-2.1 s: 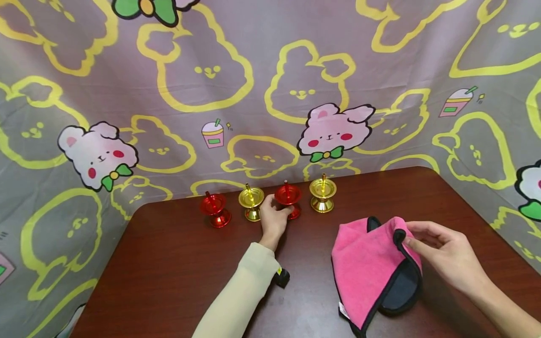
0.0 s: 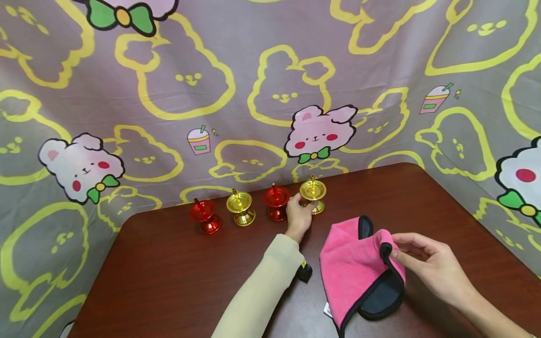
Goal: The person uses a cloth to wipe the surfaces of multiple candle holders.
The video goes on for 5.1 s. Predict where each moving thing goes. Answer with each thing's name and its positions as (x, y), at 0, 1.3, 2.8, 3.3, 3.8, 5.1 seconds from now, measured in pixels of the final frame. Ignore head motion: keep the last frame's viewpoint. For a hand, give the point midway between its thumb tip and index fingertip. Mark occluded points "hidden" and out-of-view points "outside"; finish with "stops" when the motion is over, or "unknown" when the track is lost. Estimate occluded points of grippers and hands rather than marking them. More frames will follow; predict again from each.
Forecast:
gold candle holder: (314, 196) (297, 251) (298, 260) (293, 256) (293, 254) (295, 263)
pink cloth with black trim: (362, 269) (333, 262) (331, 269) stops
left hand: (314, 201) (299, 250) (301, 258) (299, 258) (296, 259) (299, 266)
right hand: (389, 246) (339, 220) (310, 249) (299, 249) (303, 245) (306, 254)

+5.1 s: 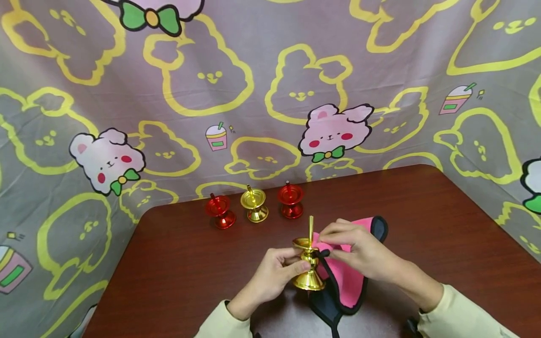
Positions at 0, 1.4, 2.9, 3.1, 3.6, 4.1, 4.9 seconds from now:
gold candle holder: (309, 260) (311, 259) (304, 254) (303, 254) (305, 249) (307, 258) (304, 255)
right hand: (320, 251) (318, 246) (310, 248) (306, 248) (315, 241) (317, 246) (314, 247)

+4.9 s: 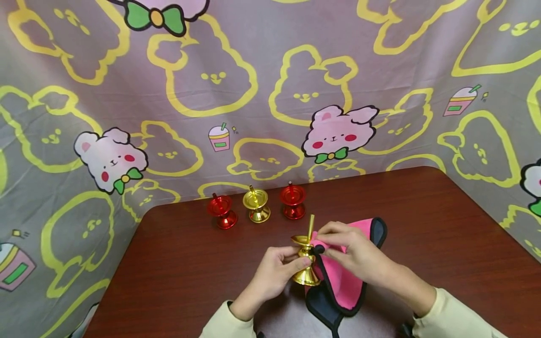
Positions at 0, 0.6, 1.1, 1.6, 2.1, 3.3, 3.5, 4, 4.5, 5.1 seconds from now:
gold candle holder: (306, 256) (304, 255) (308, 249) (310, 261) (309, 260) (304, 256) (305, 252) (295, 237) (303, 241) (301, 246)
left hand: (312, 258) (310, 261) (307, 254) (315, 264) (311, 264) (307, 265) (308, 257) (298, 243) (303, 243) (301, 247)
right hand: (316, 249) (309, 252) (320, 242) (320, 250) (319, 251) (308, 248) (310, 242) (323, 230) (320, 240) (314, 248)

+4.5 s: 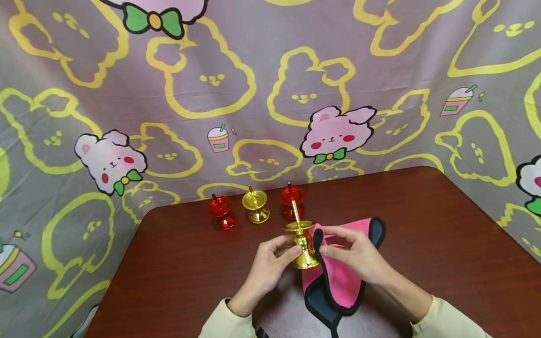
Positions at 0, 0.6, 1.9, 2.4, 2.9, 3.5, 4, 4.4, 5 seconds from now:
right hand: (319, 241) (312, 248) (311, 244) (309, 246) (315, 239) (313, 245) (312, 244) (308, 246) (310, 238)

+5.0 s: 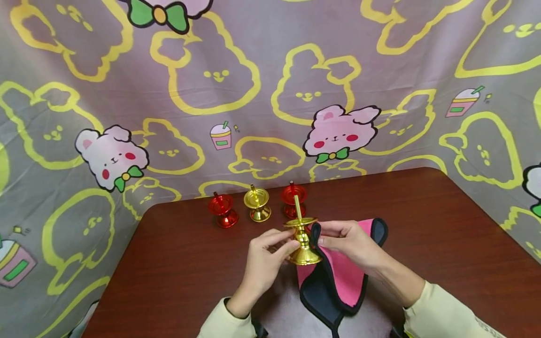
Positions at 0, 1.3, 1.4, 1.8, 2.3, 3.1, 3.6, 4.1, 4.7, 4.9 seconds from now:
gold candle holder: (302, 238) (303, 240) (303, 241) (303, 243) (305, 248) (304, 244) (304, 243) (305, 238) (309, 244) (309, 246)

